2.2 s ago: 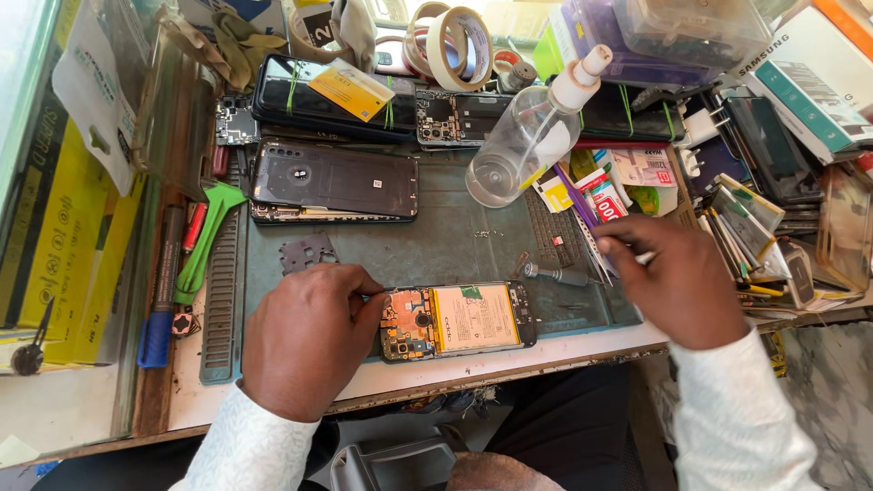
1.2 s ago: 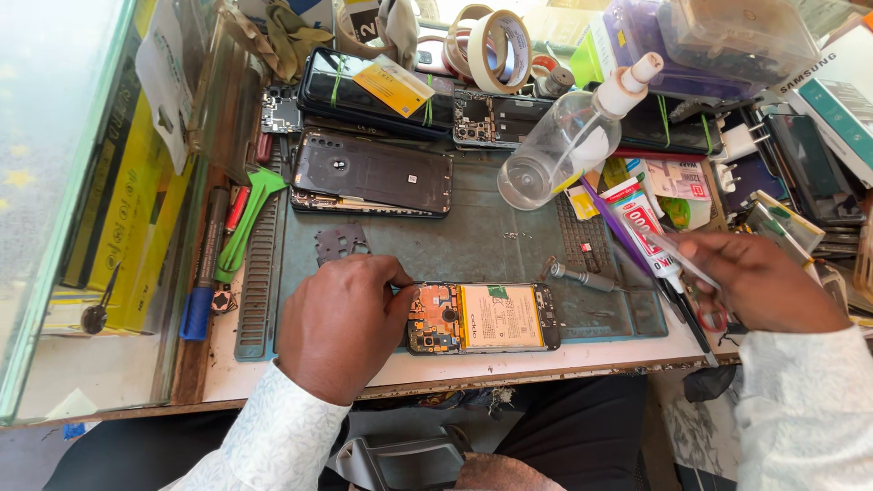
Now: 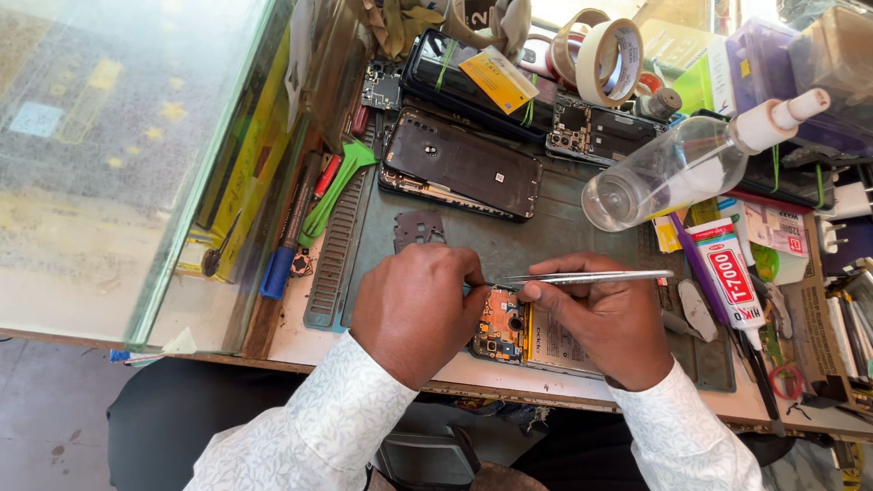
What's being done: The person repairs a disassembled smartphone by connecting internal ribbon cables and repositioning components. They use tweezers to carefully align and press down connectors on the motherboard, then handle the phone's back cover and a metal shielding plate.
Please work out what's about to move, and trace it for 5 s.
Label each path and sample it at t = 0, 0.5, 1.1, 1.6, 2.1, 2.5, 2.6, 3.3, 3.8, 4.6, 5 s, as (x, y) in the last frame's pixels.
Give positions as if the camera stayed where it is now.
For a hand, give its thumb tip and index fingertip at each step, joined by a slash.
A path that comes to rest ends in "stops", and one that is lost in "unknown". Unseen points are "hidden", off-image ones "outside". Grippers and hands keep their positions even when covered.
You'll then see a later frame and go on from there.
metal tweezers: (589, 277) (585, 286) (582, 290) (584, 286) (585, 285) (582, 294) (582, 296) (582, 306) (581, 302) stops
left hand: (483, 295)/(469, 289) (486, 293)/(471, 289) (487, 293)/(474, 288) (488, 291)/(474, 288) (486, 294)/(478, 282) (485, 291)/(487, 290) (486, 292)/(488, 289) (490, 292)/(489, 292) (489, 293)/(485, 288) (482, 291)/(482, 297) (491, 292)/(487, 292)
right hand: (535, 292)/(535, 273) (532, 299)/(532, 284) stops

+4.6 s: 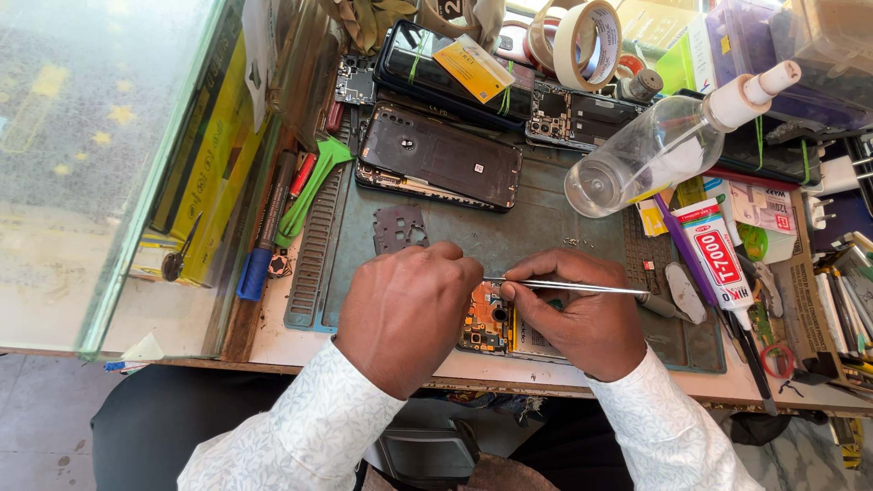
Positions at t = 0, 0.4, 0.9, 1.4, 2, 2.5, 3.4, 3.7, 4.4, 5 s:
metal tweezers: (566, 286) (561, 285) (559, 282) (560, 284) (557, 284) (556, 282) (560, 279) (575, 273) (575, 274) (583, 270)

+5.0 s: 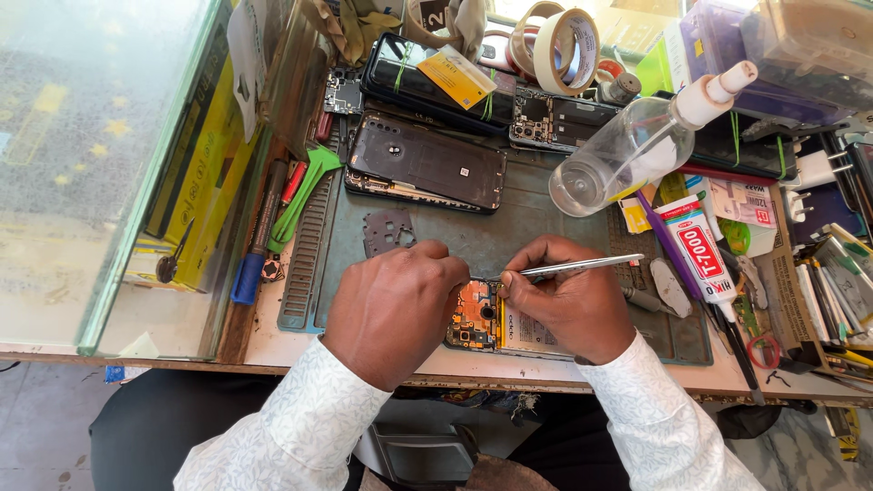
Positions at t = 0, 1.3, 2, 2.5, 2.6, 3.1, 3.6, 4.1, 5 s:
metal tweezers: (567, 266) (522, 332) (584, 248) (620, 253) (624, 255) (621, 305) (598, 327) (567, 327) (529, 330)
left hand: (451, 289)/(450, 290) (457, 298)/(451, 292) (463, 298)/(456, 285) (476, 325)/(463, 278) (496, 346)/(484, 271) (505, 365)/(501, 264) (501, 366)/(505, 270) (504, 365)/(501, 275) (492, 361)/(490, 252)
right hand: (508, 282)/(514, 278) (508, 319)/(493, 286) (535, 268)/(529, 256) (569, 267)/(565, 254) (575, 268)/(570, 258) (589, 296)/(587, 274) (578, 323)/(570, 290) (549, 329)/(539, 298) (526, 333)/(504, 304)

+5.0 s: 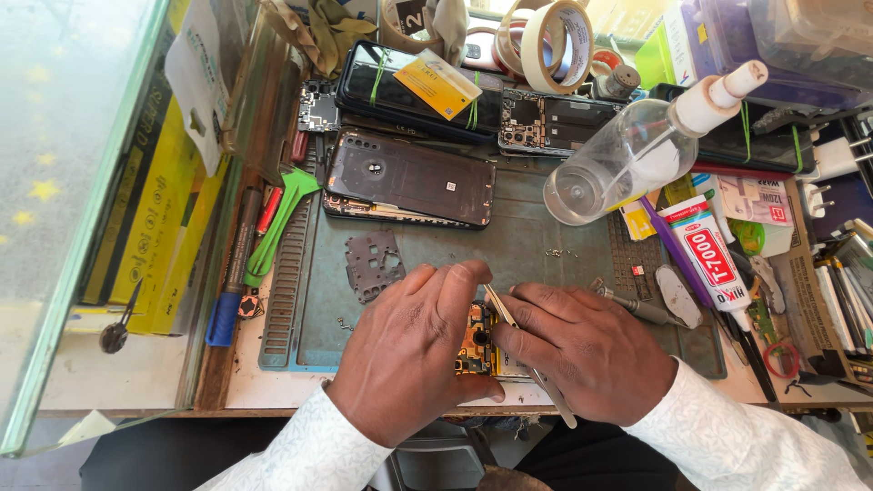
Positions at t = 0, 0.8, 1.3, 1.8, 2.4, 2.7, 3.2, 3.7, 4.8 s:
metal tweezers: (531, 357) (545, 352) (561, 339) (594, 291) (577, 276) (571, 272) (565, 271) (564, 275) (568, 263)
left hand: (491, 397)/(483, 281) (491, 397)/(481, 306) (495, 397)/(481, 320) (496, 397)/(478, 317) (498, 400)/(475, 320) (499, 403)/(473, 323) (498, 402)/(475, 319) (498, 402)/(475, 314) (487, 408)/(460, 328)
right hand: (529, 360)/(503, 330) (526, 356)/(518, 326) (539, 332)/(529, 312) (542, 296)/(526, 271) (524, 301)/(522, 286) (518, 300)/(517, 296) (510, 302)/(515, 300) (505, 303)/(509, 298) (508, 293)/(508, 288)

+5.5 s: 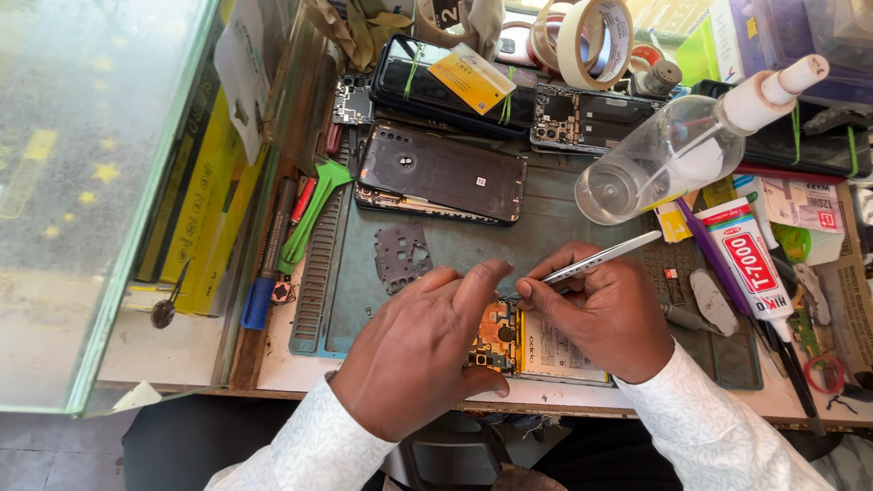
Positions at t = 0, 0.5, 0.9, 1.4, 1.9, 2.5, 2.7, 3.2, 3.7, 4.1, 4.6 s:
metal tweezers: (589, 262) (582, 267) (584, 264) (583, 263) (583, 268) (581, 268) (577, 269) (576, 272) (576, 269) (632, 273) (630, 395)
left hand: (499, 392)/(503, 264) (498, 391)/(503, 275) (497, 390)/(504, 275) (496, 391)/(501, 279) (494, 390)/(505, 250) (496, 391)/(503, 248) (497, 393)/(503, 243) (479, 393)/(498, 246) (478, 390)/(502, 249) (488, 379)/(500, 262) (499, 376)/(500, 276)
right hand: (529, 290)/(532, 287) (522, 293)/(528, 293) (524, 290)/(529, 289) (526, 290)/(529, 289) (525, 292)/(526, 286) (521, 293)/(523, 287) (519, 295)/(523, 289) (519, 295)/(519, 288) (517, 295)/(519, 288) (576, 289)/(575, 272) (581, 367)/(570, 350)

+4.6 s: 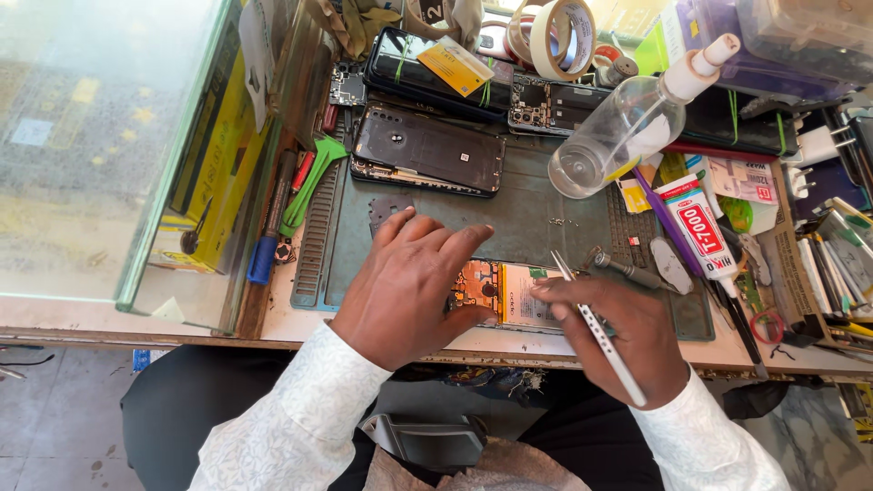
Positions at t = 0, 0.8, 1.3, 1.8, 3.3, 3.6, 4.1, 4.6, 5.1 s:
metal tweezers: (597, 329) (547, 363) (606, 343) (671, 251) hidden hidden hidden hidden hidden
opened smartphone with exposed battery and orange motherboard: (517, 296) (517, 296) (517, 296) (517, 296) (517, 296) (523, 293) (527, 291) (559, 265) (550, 253)
left hand: (484, 318)/(483, 226) (486, 317)/(481, 236) (493, 322)/(485, 235) (493, 323)/(483, 233) (463, 340)/(472, 239) (461, 335)/(474, 237) (466, 325)/(482, 223) (536, 313)/(435, 190) (562, 306)/(518, 217)
right hand: (556, 309)/(545, 294) (511, 333)/(516, 319) (575, 311)/(572, 293) (660, 269)/(699, 284) (715, 298)/(745, 275) (543, 349)/(547, 256) (542, 346)/(545, 238) (585, 310)/(558, 228) (583, 274)/(553, 230)

